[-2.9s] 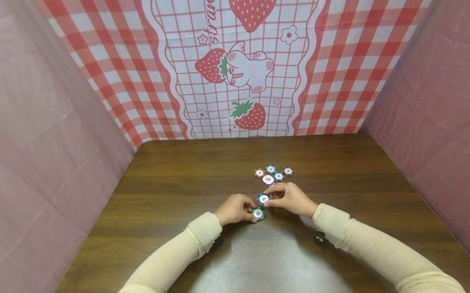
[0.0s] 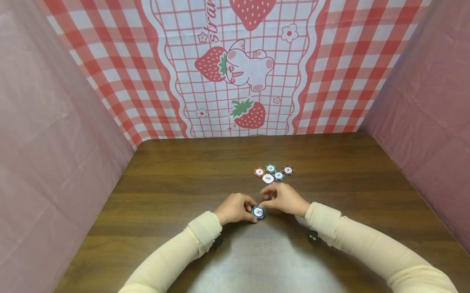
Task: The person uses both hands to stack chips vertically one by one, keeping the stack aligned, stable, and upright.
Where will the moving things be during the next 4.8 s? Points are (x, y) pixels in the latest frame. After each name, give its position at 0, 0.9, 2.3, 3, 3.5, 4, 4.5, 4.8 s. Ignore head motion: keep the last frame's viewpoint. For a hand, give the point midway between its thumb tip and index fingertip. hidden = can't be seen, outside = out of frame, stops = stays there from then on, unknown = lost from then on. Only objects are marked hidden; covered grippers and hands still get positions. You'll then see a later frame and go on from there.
right hand: (264, 200) (276, 179) (278, 186) (278, 188) (278, 189) (278, 185) (277, 182) (276, 186)

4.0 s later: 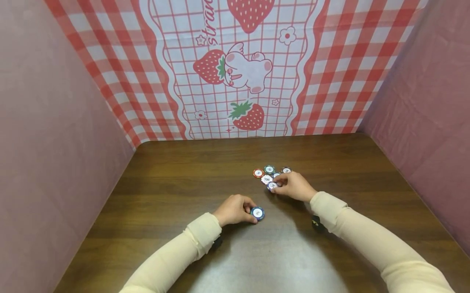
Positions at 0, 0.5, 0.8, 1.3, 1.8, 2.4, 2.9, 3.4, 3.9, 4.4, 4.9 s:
purple poker chip: (272, 186) (272, 185) (270, 189) (262, 201) (258, 210) stops
right hand: (276, 187) (276, 184) (275, 188) (266, 202) (262, 210) (260, 213) (260, 213) (261, 214) (261, 214) (261, 213) (267, 196)

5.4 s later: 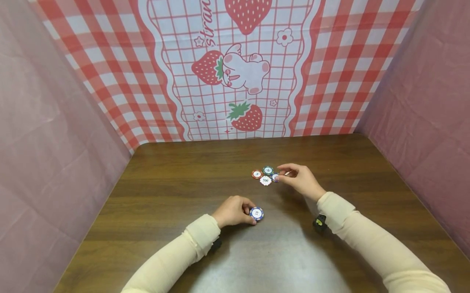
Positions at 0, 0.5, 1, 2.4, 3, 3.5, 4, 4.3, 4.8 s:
right hand: (281, 173) (290, 165) (291, 167) (288, 172) (288, 172) (289, 173) (291, 171) (290, 169) (287, 169)

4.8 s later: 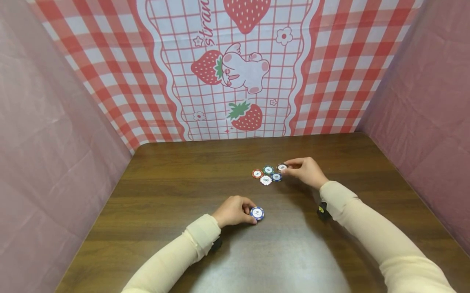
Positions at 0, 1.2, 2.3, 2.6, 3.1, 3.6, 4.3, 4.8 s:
brown poker chip: (282, 168) (263, 196) (257, 211) stops
right hand: (287, 169) (267, 197) (261, 212) (260, 212) (260, 212) (261, 213) (261, 212) (264, 195)

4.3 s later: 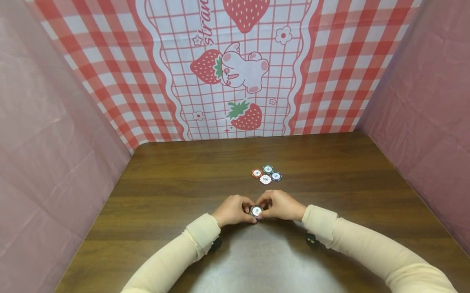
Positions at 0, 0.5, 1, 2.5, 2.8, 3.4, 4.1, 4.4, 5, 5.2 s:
navy poker chip with white marks: (276, 176) (276, 176) (276, 176) (276, 176) (276, 176) (275, 176) (276, 176) (276, 176) (277, 165) (277, 162)
right hand: (261, 211) (264, 195) (274, 175) (281, 175) (280, 176) (279, 176) (279, 176) (279, 177) (282, 166) (282, 164)

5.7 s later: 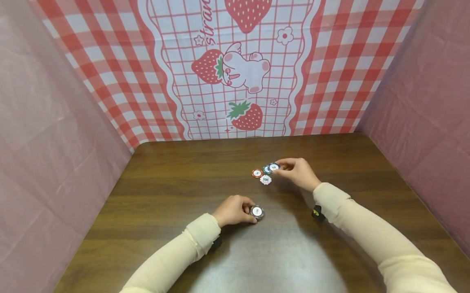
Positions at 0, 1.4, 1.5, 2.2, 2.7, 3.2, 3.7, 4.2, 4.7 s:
navy poker chip with white marks: (274, 167) (260, 201) (260, 203) (257, 210) stops
right hand: (278, 168) (265, 202) (264, 205) (261, 212) (261, 211) (261, 212) (262, 212) (261, 202) (265, 180)

